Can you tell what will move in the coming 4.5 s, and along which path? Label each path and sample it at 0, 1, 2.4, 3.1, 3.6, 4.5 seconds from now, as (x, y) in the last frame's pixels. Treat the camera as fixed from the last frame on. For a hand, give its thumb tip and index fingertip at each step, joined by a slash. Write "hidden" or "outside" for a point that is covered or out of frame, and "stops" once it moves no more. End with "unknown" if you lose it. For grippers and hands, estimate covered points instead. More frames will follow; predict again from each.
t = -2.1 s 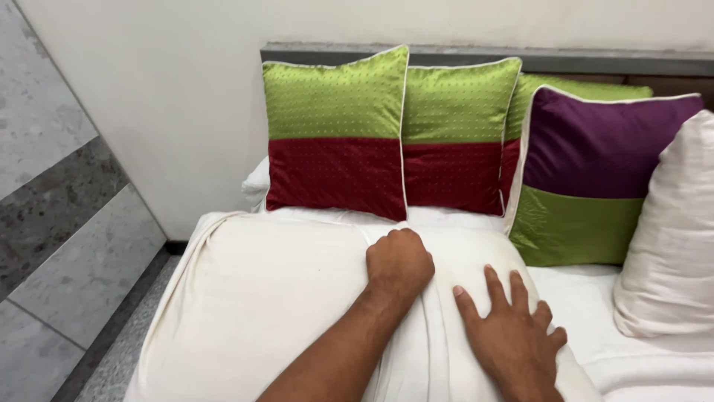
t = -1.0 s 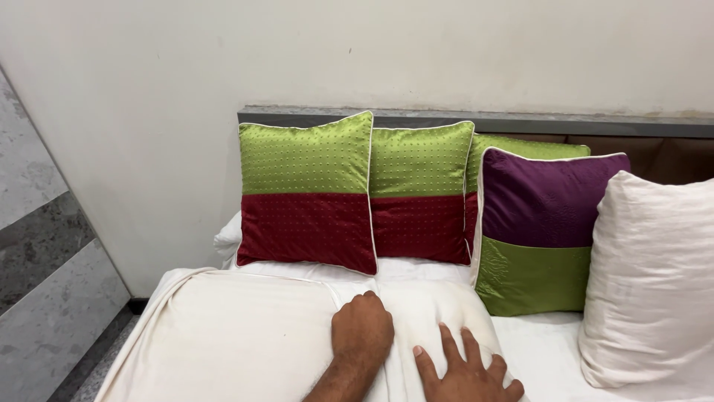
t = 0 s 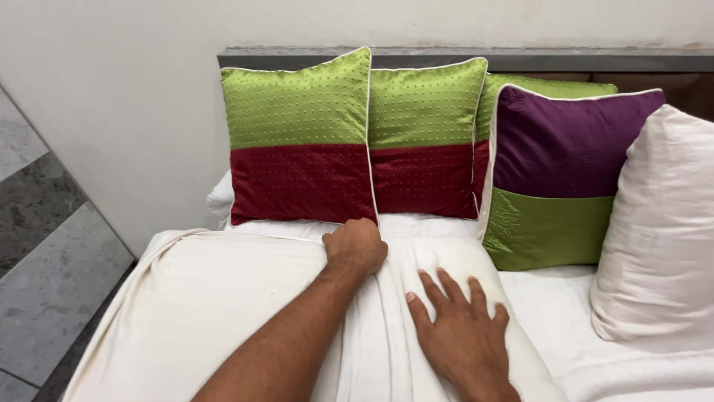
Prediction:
white pillow: (340, 335) (357, 330) (343, 353) (342, 359) (338, 374) (347, 368)
white striped pillowcase: (245, 324) (266, 317) (253, 354) (238, 365) (233, 382) (247, 380)
left hand: (378, 247)/(371, 247) (378, 224)/(376, 223) (403, 302)/(392, 294) (401, 376)/(394, 358) outside outside
right hand: (412, 299)/(428, 277) (414, 302)/(415, 299) (430, 308)/(468, 281) (405, 351)/(415, 294) (411, 361)/(450, 313) (407, 385)/(445, 332)

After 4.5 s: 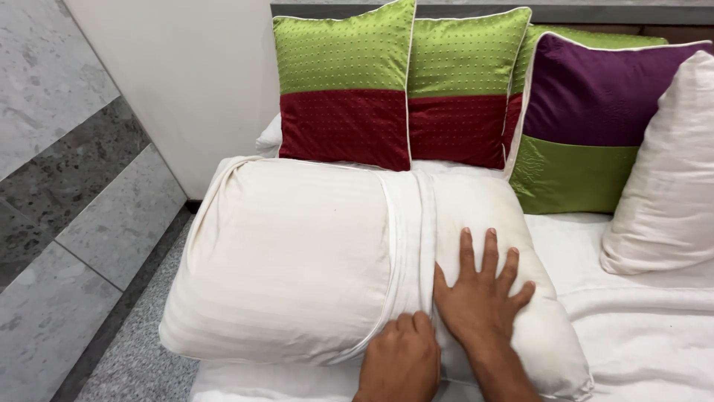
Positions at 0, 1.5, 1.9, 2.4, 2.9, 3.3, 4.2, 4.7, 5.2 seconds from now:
white striped pillowcase: (307, 259) (310, 256) (310, 256) (317, 254) (314, 253) (316, 255) (316, 249) (320, 242) (314, 238)
left hand: (432, 340)/(418, 336) (400, 353)/(384, 345) (405, 350)/(402, 353) (440, 351)/(428, 351) (441, 296)/(437, 294) (456, 235)/(430, 239) (448, 188)/(434, 188) (428, 165)/(426, 164) (422, 167)/(418, 169)
right hand: (433, 271)/(467, 235) (428, 350)/(417, 284) (437, 300)/(434, 284) (440, 311)/(424, 293) (448, 262)/(445, 227) (454, 246)/(451, 223) (453, 220)/(452, 220) (445, 223)/(445, 218) (469, 200)/(467, 203)

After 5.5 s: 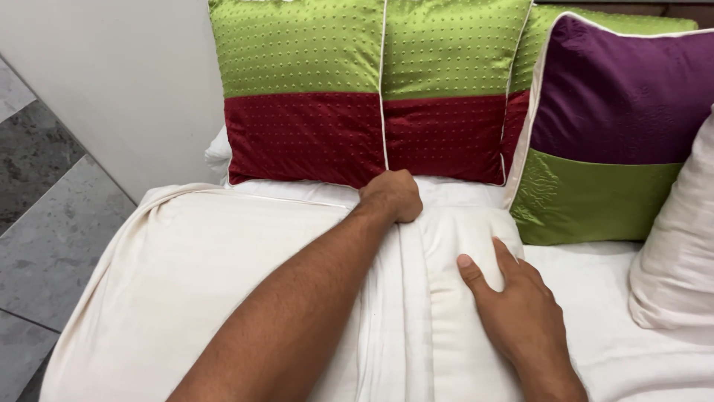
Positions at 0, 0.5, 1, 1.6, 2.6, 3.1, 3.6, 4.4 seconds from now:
white pillow: (357, 313) (349, 323) (346, 316) (346, 312) (229, 274) (304, 334) (304, 337) (304, 343)
white striped pillowcase: (251, 304) (259, 318) (258, 311) (257, 310) (62, 285) (184, 342) (190, 342) (201, 343)
left hand: (406, 202)/(400, 196) (304, 202)/(277, 204) (172, 193)/(143, 204) (225, 223)/(221, 208) outside outside unknown
right hand: (462, 259)/(503, 247) (423, 226)/(450, 195) (388, 238)/(397, 202) (409, 244)/(406, 201) (551, 271)/(541, 268) outside unknown

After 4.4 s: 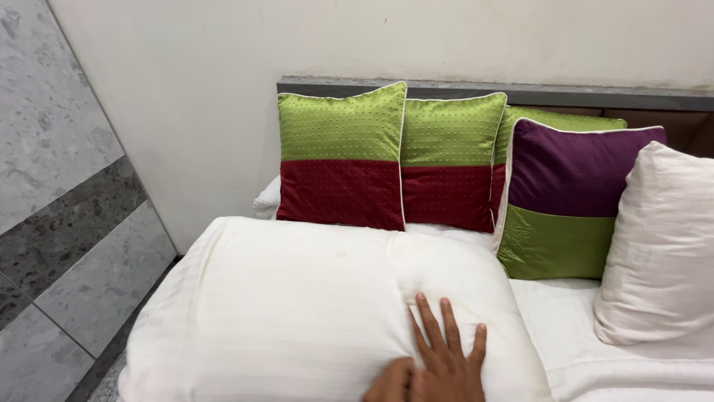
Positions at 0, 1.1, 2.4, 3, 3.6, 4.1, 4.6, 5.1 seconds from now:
white pillow: (351, 313) (354, 288) (364, 290) (358, 325) (357, 322) stops
white striped pillowcase: (279, 310) (298, 279) (297, 281) (285, 316) (290, 311) (295, 311) stops
left hand: (415, 368)/(412, 366) (438, 280)/(431, 284) (412, 229)/(406, 227) (407, 236)/(403, 238) (434, 255)/(421, 248) (445, 264)/(441, 261) (437, 308)/(432, 296) (463, 280)/(450, 283)
right hand: (410, 351)/(415, 327) (422, 316)/(424, 289) (444, 264)/(444, 248) (421, 263)/(418, 252) (430, 271)/(429, 258) (439, 295)/(447, 278) (431, 315)/(448, 266) (449, 333)/(451, 300)

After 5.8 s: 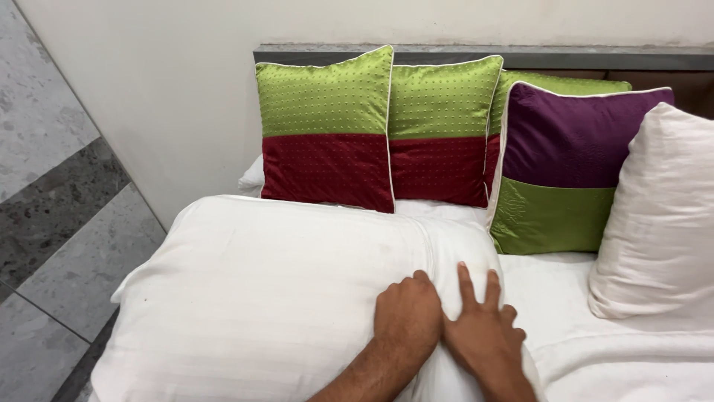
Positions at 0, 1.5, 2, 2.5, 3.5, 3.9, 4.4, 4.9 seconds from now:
left hand: (427, 307)/(419, 300) (424, 389)/(409, 386) unknown
right hand: (436, 310)/(464, 269) (416, 305)/(439, 263) (402, 318)/(438, 261) (442, 282)/(454, 256) (445, 282)/(456, 261) (445, 284)/(449, 258) (444, 284)/(445, 262) (449, 282)/(451, 261)

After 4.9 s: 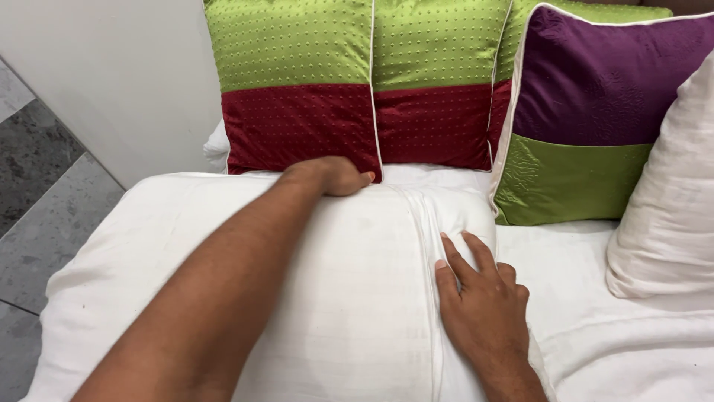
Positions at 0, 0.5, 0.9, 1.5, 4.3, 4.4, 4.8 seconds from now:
white pillow: (307, 296) (299, 296) (301, 289) (304, 291) (302, 294) (295, 295) (281, 302)
white striped pillowcase: (245, 293) (243, 293) (246, 289) (249, 290) hidden (239, 293) (228, 301)
left hand: (377, 170)/(354, 179) (372, 191)/(340, 202) (371, 192)/(335, 193) (323, 205)/(299, 201) unknown
right hand: (441, 269)/(445, 240) (435, 202)/(442, 196) (397, 195)/(407, 195) (408, 209)/(423, 190) (460, 286)/(487, 242) (437, 288)/(458, 239) (451, 324)/(429, 252)

